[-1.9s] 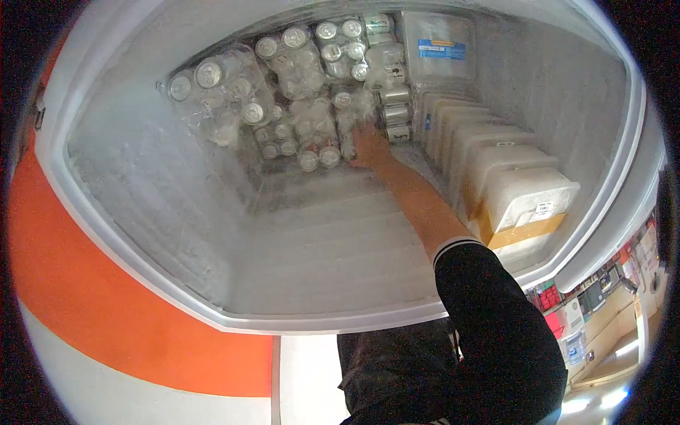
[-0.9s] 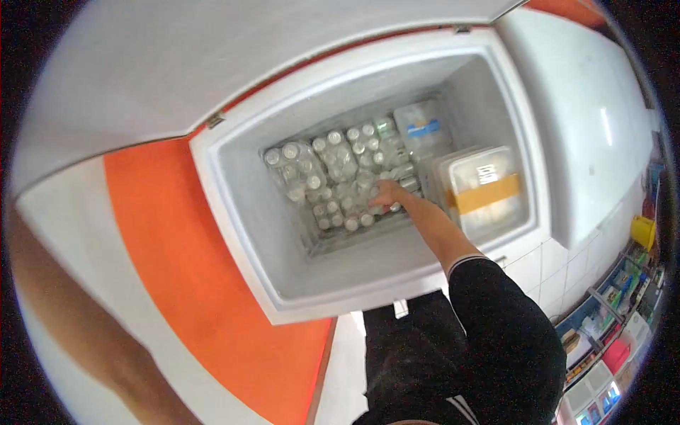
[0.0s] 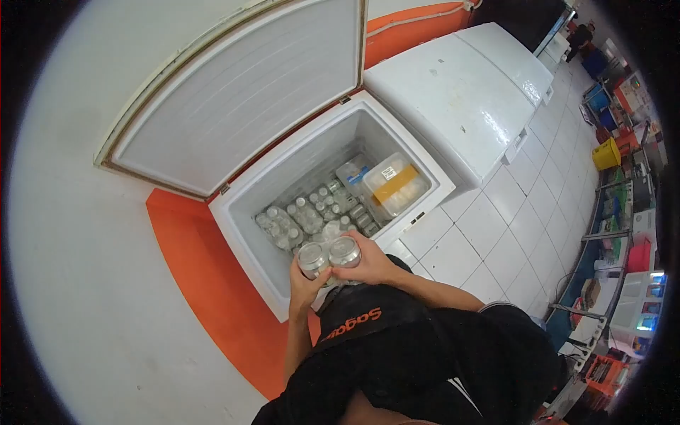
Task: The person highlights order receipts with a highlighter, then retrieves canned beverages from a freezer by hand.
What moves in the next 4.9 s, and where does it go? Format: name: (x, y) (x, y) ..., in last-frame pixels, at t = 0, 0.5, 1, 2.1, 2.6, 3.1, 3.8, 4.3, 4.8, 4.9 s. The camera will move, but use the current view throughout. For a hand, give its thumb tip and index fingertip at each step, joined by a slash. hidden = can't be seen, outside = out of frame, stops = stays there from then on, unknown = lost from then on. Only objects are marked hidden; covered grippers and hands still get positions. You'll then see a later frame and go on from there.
pale yellow drink can: (344, 253) (350, 262) (346, 250) (361, 261) (358, 263) (366, 263) (367, 268) (373, 247) (378, 227) (384, 221)
drink can in clear plastic wrap: (312, 259) (320, 276) (326, 275) (351, 293) (352, 298) (363, 292) (381, 284) (385, 274) (387, 255) (382, 249)
left hand: (329, 267)/(316, 251) (332, 272)/(323, 264) (336, 271)/(317, 265) (340, 270)/(341, 266) (340, 272)/(329, 273) (360, 263)/(347, 272) (348, 258)/(347, 272) (362, 256)/(356, 267) (395, 264)/(380, 237) (404, 262)/(380, 235)
right hand: (335, 267)/(338, 239) (337, 268)/(342, 249) (334, 256)/(344, 237) (352, 276)/(360, 256) (358, 286)/(354, 266) (364, 286)/(363, 261) (369, 271)/(354, 265) (377, 254)/(356, 255) (380, 226)/(372, 224) (383, 221)/(383, 213)

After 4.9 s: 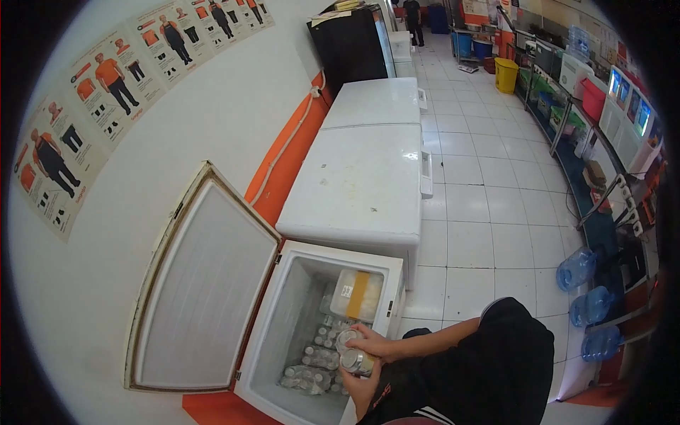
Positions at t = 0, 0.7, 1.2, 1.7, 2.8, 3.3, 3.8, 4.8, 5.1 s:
pale yellow drink can: (350, 340) (347, 341) (338, 348) (340, 354) (357, 304) (473, 337) (498, 372) (559, 274) (559, 170)
drink can in clear plastic wrap: (357, 362) (335, 374) (334, 382) (325, 386) (272, 395) (337, 374) hidden hidden hidden
cream chest freezer lid: (202, 291) (202, 291) (202, 291) (202, 291) (202, 291) (202, 291) (202, 291) (320, 310) (343, 271)
left hand: (380, 361)/(351, 353) (352, 371)/(331, 366) (353, 372)/(325, 370) (343, 377)/(321, 371) (278, 391)/(265, 390) (346, 371)/(334, 373) (142, 299)/(117, 304) (360, 319)/(341, 304) (351, 301)/(338, 311)
right hand: (345, 342)/(347, 334) (353, 349)/(339, 335) (336, 358)/(331, 339) (336, 348)/(336, 348) (354, 301)/(357, 314) (468, 335)/(473, 335) (500, 361)/(498, 377) (560, 259)/(556, 266) (559, 164)/(556, 172)

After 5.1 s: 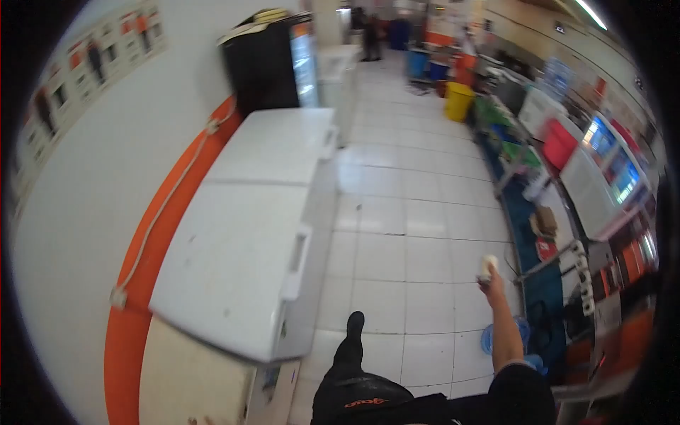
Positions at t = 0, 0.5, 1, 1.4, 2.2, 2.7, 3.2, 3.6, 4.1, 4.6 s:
pale yellow drink can: (488, 269) (474, 231) (464, 206) (427, 116) (425, 75) (417, 65) (425, 59) (437, 56) (461, 56) (482, 60)
left hand: (204, 414)/(195, 419) (379, 169)/(379, 158) (366, 224)/(361, 225) (382, 156)/(378, 160) (427, 75)/(425, 71) (419, 65)/(417, 65) (427, 59)/(426, 59) (437, 57)/(438, 57) (461, 55)/(462, 57) (482, 60)/(483, 61)
right hand: (490, 263)/(484, 270) (435, 331)/(443, 328) (459, 198)/(463, 213) (423, 114)/(428, 122) (425, 75)/(427, 79) (439, 82)/(438, 82) (443, 101)/(444, 103) (444, 79)/(443, 81) (441, 74)/(439, 74) (469, 72)/(467, 73)

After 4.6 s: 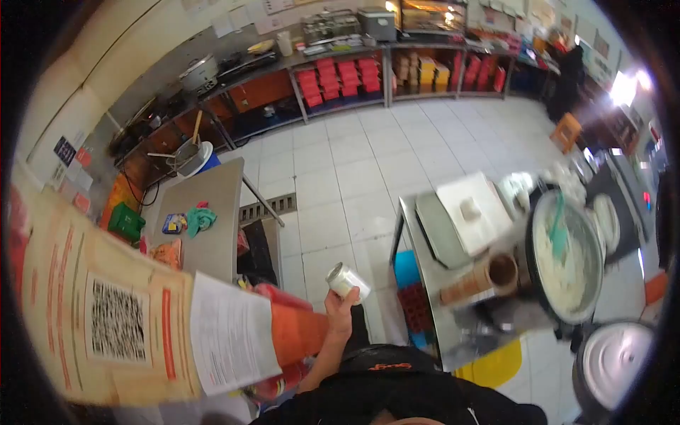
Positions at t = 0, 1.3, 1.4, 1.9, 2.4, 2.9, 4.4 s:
pale yellow drink can: (347, 283) (364, 61) (378, 51) (444, 53) (489, 55) (527, 62) (595, 114)
left hand: (356, 287)/(348, 275) (363, 63)/(358, 53) (375, 54)/(373, 45) (438, 52)/(438, 53) (488, 55)/(490, 58) (524, 62)/(527, 65) (593, 113)/(596, 122)
right hand: (409, 351)/(408, 357) (369, 62)/(364, 66) (383, 50)/(378, 54) (440, 49)/(448, 51) (487, 54)/(496, 56) (523, 64)/(532, 61) (592, 109)/(598, 111)

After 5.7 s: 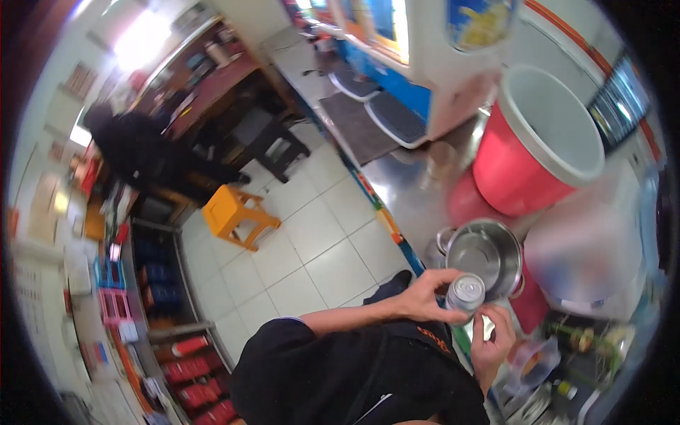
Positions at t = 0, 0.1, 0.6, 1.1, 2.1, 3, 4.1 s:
pale yellow drink can: (464, 295) (457, 295) (442, 296) (442, 298) (428, 299) (426, 297) (423, 282)
left hand: (462, 319)/(473, 283) (455, 317)/(464, 282) (440, 319)/(443, 285) (438, 317)/(444, 290) (435, 312)/(437, 290) (442, 297)/(444, 289) (443, 277)/(440, 275)
right hand: (478, 317)/(483, 310) (474, 316)/(477, 310) (450, 316)/(453, 312) (456, 313)/(458, 308) (442, 313)/(453, 311) (449, 317)/(458, 308) (448, 310)/(455, 308)

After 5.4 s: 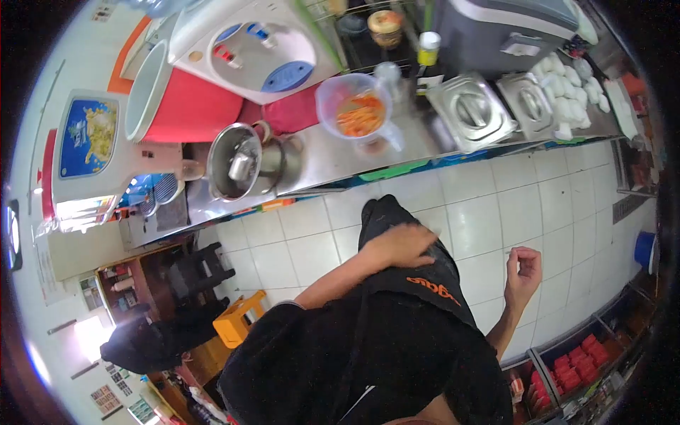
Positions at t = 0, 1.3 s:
left hand: (432, 260)/(434, 236) (605, 166)/(594, 165)
right hand: (513, 251)/(515, 252) (620, 217)/(616, 225)

